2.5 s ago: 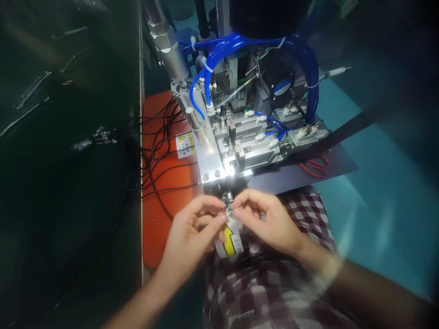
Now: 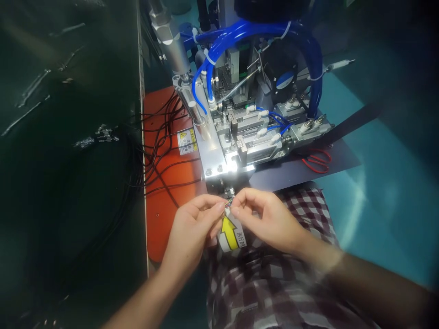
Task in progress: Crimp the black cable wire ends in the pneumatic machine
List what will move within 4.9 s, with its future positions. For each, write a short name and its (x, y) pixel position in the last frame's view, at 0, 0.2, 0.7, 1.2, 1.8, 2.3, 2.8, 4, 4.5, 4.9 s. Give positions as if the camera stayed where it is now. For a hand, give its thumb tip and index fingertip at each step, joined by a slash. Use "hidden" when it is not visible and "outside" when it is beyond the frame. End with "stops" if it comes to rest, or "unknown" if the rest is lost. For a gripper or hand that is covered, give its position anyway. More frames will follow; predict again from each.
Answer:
right hand: (234, 208)/(235, 214) (235, 202)/(237, 207) (233, 201)/(235, 207) (236, 202)/(233, 199) (237, 206)/(235, 206) (227, 206)/(232, 208) (227, 209)/(233, 209) (228, 207)/(235, 211) (230, 205)/(232, 209) (225, 202)/(226, 202)

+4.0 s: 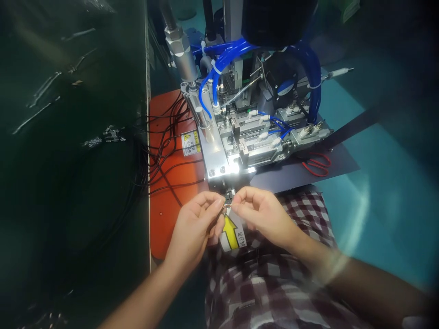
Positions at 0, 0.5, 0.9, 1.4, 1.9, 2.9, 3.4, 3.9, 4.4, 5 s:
left hand: (227, 199)/(225, 205) (229, 204)/(225, 212) (229, 206)/(226, 212) (231, 205)/(227, 210) (233, 209)/(229, 213) (235, 213)/(231, 215) (236, 217)/(231, 221) (228, 205)/(224, 212) (229, 204)/(226, 211) (231, 210)/(231, 214)
right hand: (230, 207)/(236, 210) (231, 204)/(234, 208) (226, 202)/(227, 202) (230, 207)/(232, 209) (232, 205)/(235, 210) (237, 213)/(239, 217) (233, 213)/(237, 216) (227, 204)/(232, 207) (231, 200)/(233, 207) (236, 207)/(241, 216)

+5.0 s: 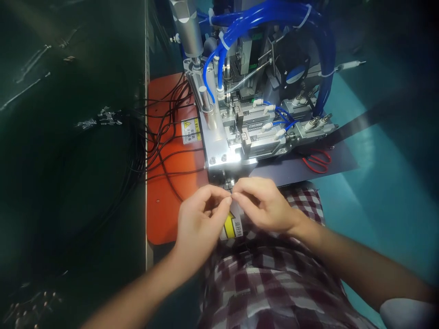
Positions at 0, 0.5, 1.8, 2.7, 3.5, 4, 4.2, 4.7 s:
black cable with stripped wire ends: (167, 175) (167, 174) (165, 168) (164, 164) stops
left hand: (230, 199)/(230, 203) (232, 197)/(229, 204) (221, 190)/(232, 183) stops
right hand: (236, 197)/(240, 206) (231, 195)/(240, 202) (235, 175)/(240, 188) (234, 174)/(240, 187) (237, 180)/(238, 189) stops

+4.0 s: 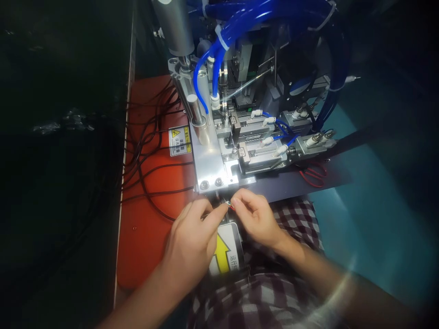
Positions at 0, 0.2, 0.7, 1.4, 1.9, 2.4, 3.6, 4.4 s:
right hand: (233, 201)/(237, 213) (232, 201)/(238, 213) (233, 199)/(237, 210) (235, 196)/(236, 206) (236, 197)/(237, 204) (234, 199)/(235, 206) (237, 199)/(241, 209) (229, 199)/(231, 206)

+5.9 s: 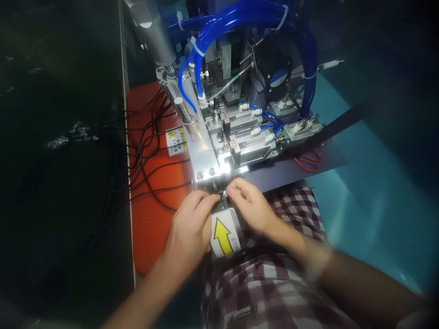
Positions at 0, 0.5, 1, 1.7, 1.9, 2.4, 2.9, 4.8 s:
black cable with stripped wire ends: (150, 187) (145, 185) (143, 184) (135, 199) (132, 200) (138, 198) (135, 202) (137, 202)
left hand: (209, 206)/(221, 198) (205, 207)/(219, 198) (205, 207)/(219, 199) (166, 220)/(181, 212) (191, 215)/(205, 205) (218, 208)/(226, 198) (183, 216)/(192, 207) (93, 268)/(114, 245)

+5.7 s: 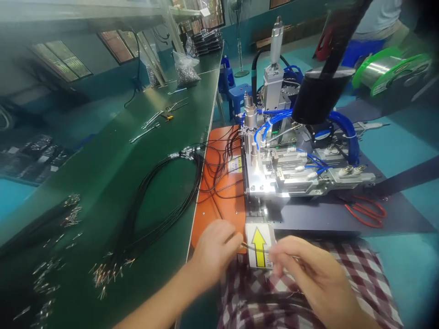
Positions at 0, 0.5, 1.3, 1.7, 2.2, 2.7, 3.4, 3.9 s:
black cable with stripped wire ends: (215, 205) (221, 213) (214, 207) (214, 211) (219, 204) (223, 202) (220, 203) (218, 204)
bundle of black cables: (191, 196) (190, 196) (199, 194) (194, 181) (204, 190) stops
left hand: (243, 243)/(238, 246) (189, 209)/(188, 199) (258, 234)/(268, 233) (203, 176)/(196, 166) (268, 235)/(266, 220) (273, 228)/(270, 224) (268, 215)/(266, 220) (264, 212)/(263, 222)
right hand: (276, 254)/(269, 262) (285, 264)/(279, 270) (275, 226)/(273, 223) (271, 231)/(273, 239) (271, 224)/(270, 223) (275, 215)/(278, 221) (270, 223)/(273, 232) (269, 219)/(269, 221)

